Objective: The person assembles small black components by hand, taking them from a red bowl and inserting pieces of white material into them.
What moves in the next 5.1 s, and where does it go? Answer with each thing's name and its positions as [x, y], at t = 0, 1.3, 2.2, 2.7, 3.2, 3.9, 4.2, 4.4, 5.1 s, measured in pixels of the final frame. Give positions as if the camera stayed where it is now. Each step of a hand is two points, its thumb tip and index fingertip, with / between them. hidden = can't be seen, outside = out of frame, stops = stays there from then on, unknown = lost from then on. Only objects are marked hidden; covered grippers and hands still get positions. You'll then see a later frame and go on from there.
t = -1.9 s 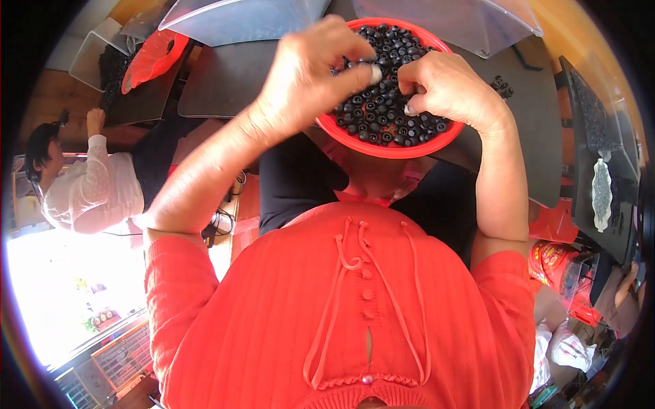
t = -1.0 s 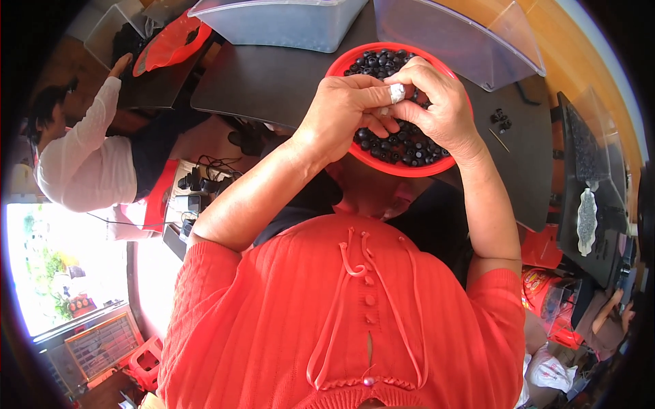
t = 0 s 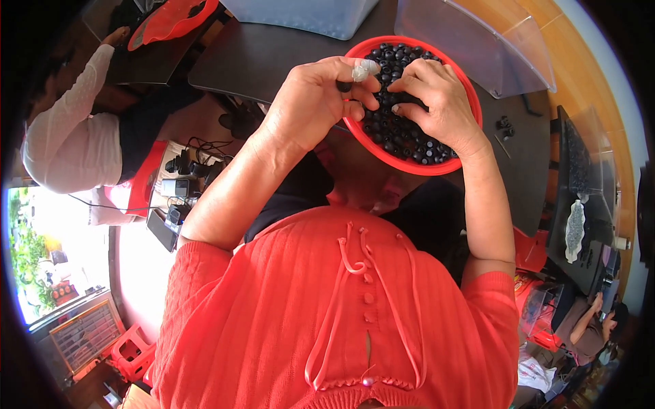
handful of small black components: [344, 86] [381, 108] [363, 102] [343, 110] [365, 114] [379, 104] [374, 107] [373, 107] [381, 99]
left hand: [352, 68]/[372, 70] [405, 89]/[408, 98] [376, 72]/[386, 78] [350, 77]/[369, 88] [385, 84]/[393, 91] [411, 84]/[406, 87] [406, 89]/[403, 91] [404, 88]/[403, 89] [379, 60]/[397, 82]
right hand: [398, 109]/[395, 91] [410, 97]/[410, 76] [409, 85]/[414, 66] [418, 86]/[414, 75] [425, 79]/[419, 56] [413, 90]/[419, 71] [406, 95]/[412, 73] [403, 93]/[413, 75] [427, 83]/[433, 64]

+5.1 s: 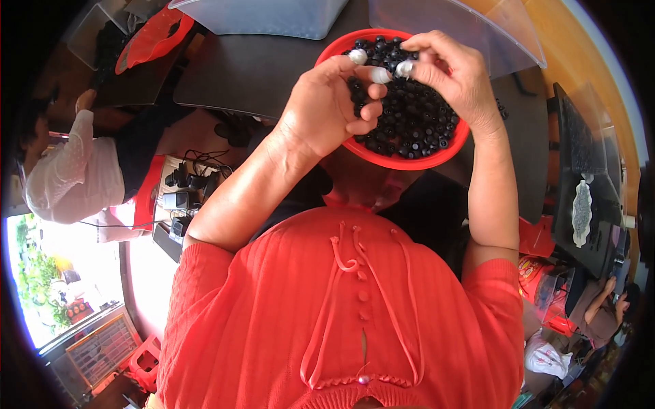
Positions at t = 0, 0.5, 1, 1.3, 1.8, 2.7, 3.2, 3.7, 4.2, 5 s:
handful of small black components: [357, 96] [341, 94] [345, 96] [342, 99] [358, 115] [349, 104] [350, 102] [327, 99] [320, 99] [345, 110]
left hand: [350, 57]/[371, 77] [346, 63]/[365, 69] [352, 68]/[372, 71] [364, 71]/[382, 77] [392, 82]/[393, 84] [379, 74]/[380, 82] [367, 65]/[378, 85] [339, 49]/[365, 66] [342, 64]/[358, 67] [379, 84]/[378, 82]
right hand: [404, 74]/[409, 53] [415, 101]/[413, 94] [422, 106]/[414, 91] [422, 95]/[418, 85] [409, 77]/[406, 77] [379, 95]/[390, 75] [390, 95]/[404, 81] [409, 75]/[412, 61] [383, 95]/[383, 81] [399, 80]/[385, 72]

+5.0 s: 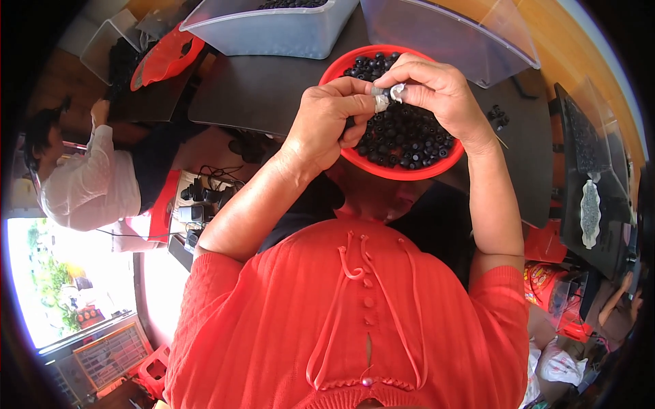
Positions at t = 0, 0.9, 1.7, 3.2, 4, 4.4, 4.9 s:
handful of small black components: [348, 125] [352, 118] [358, 126] [360, 119] [363, 116] hidden hidden
left hand: [378, 99]/[377, 97] [371, 93]/[376, 95] [364, 72]/[392, 103] [386, 86]/[390, 94] [383, 77]/[389, 98] outside [336, 72]/[335, 51]
right hand: [396, 94]/[383, 86] [399, 104]/[384, 79] [388, 98]/[400, 84] [391, 96]/[395, 78] [383, 98]/[395, 83] [418, 59]/[426, 44] [400, 96]/[392, 87]

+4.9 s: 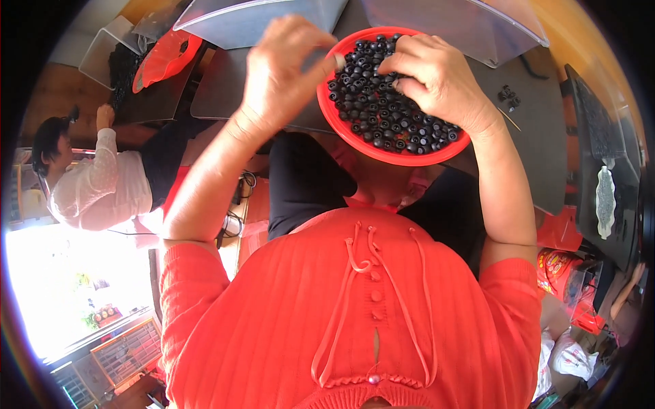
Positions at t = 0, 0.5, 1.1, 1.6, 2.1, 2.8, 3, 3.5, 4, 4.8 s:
small black cap: hidden hidden hidden hidden hidden [389, 61] [389, 58] [398, 63] [399, 68] [347, 106]
left hand: [333, 57]/[329, 36] [352, 88]/[358, 76] [327, 89]/[354, 76] [361, 87]/[375, 74] [375, 96]/[385, 85] [376, 62]/[380, 62] [374, 59]/[388, 62] [383, 60]/[395, 67] [371, 56]/[390, 72] [351, 72]/[372, 80]
right hand: [403, 78]/[394, 69] [407, 81]/[399, 72] [407, 70]/[407, 61] [408, 70]/[408, 61] [410, 70]/[408, 59] [399, 73]/[397, 51] [393, 69]/[397, 51] [393, 69]/[396, 53] [388, 75]/[409, 69] [411, 91]/[402, 82]

